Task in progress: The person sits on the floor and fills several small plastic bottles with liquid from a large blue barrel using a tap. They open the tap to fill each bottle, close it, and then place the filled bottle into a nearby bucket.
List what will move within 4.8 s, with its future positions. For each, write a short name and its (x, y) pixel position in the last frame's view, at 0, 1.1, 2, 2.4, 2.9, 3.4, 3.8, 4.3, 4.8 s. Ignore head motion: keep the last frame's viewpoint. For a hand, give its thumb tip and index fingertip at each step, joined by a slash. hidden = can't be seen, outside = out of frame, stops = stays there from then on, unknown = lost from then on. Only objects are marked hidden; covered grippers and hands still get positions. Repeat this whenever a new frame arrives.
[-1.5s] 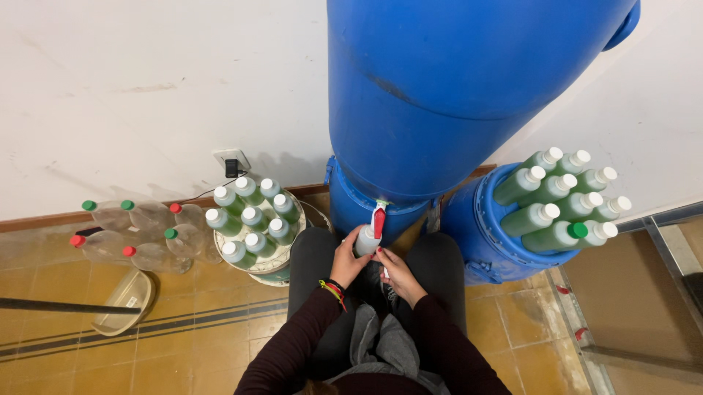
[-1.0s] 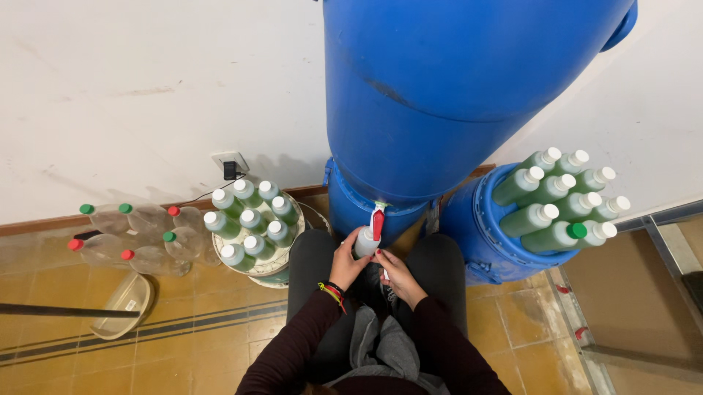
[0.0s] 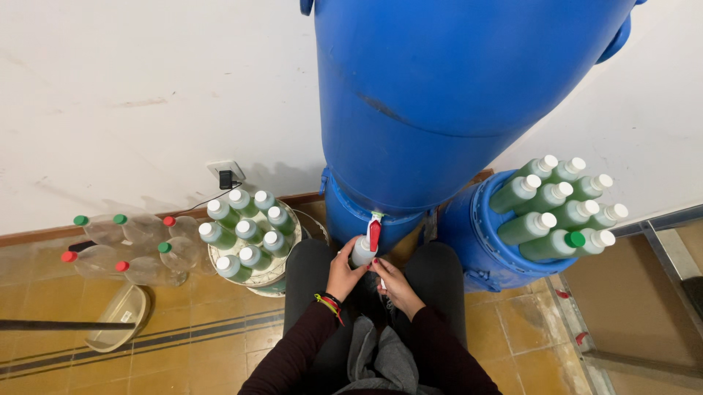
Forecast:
right hand: (371, 255)/(373, 255) (372, 255)/(372, 255) (387, 246)/(373, 257) (386, 246)/(374, 256) (385, 247)/(375, 257) (386, 246)/(375, 256) (385, 246)/(374, 257) (384, 248)/(375, 257) (375, 253)/(374, 255)

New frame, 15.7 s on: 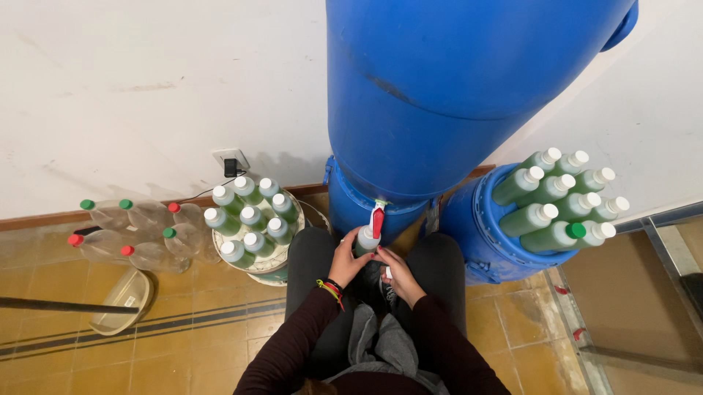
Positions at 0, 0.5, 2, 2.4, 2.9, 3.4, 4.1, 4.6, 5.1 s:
right hand: (376, 243)/(376, 245) (377, 244)/(377, 245) (383, 227)/(370, 212) (377, 237)/(370, 220) (372, 237)/(374, 219) (371, 236)/(377, 218) (370, 234)/(374, 215) stops

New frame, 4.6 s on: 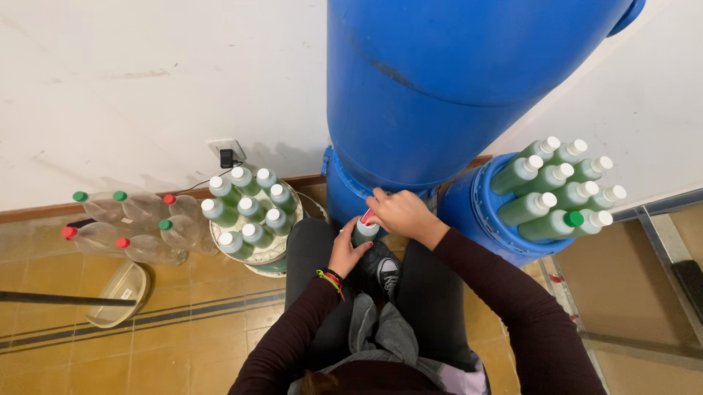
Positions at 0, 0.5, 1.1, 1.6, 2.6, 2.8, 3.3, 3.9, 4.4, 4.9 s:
small translucent plastic bottle: (365, 232) (364, 232) (365, 234) (368, 237) (376, 259) (374, 260) (365, 260) (336, 259) (171, 255) (207, 238)
white screw cap: hidden hidden hidden (404, 227) (386, 256) (384, 254) (376, 255) (345, 257) (147, 254) (198, 233)
left hand: (373, 243)/(361, 215) (372, 243)/(359, 216) (374, 244)/(362, 217) (376, 252)/(365, 226) (386, 274)/(380, 246) (386, 275)/(379, 248) (374, 275)/(368, 247) (346, 276)/(336, 245) (187, 259)/(153, 249) (218, 247)/(198, 228)
right hand: (367, 223)/(374, 204) (364, 222)/(373, 205) (361, 211)/(374, 205) (404, 226)/(390, 210) (389, 260)/(388, 255) (378, 261)/(401, 253) (376, 269)/(383, 246) (344, 269)/(350, 250) (363, 289)/(360, 278) (356, 292)/(353, 282)

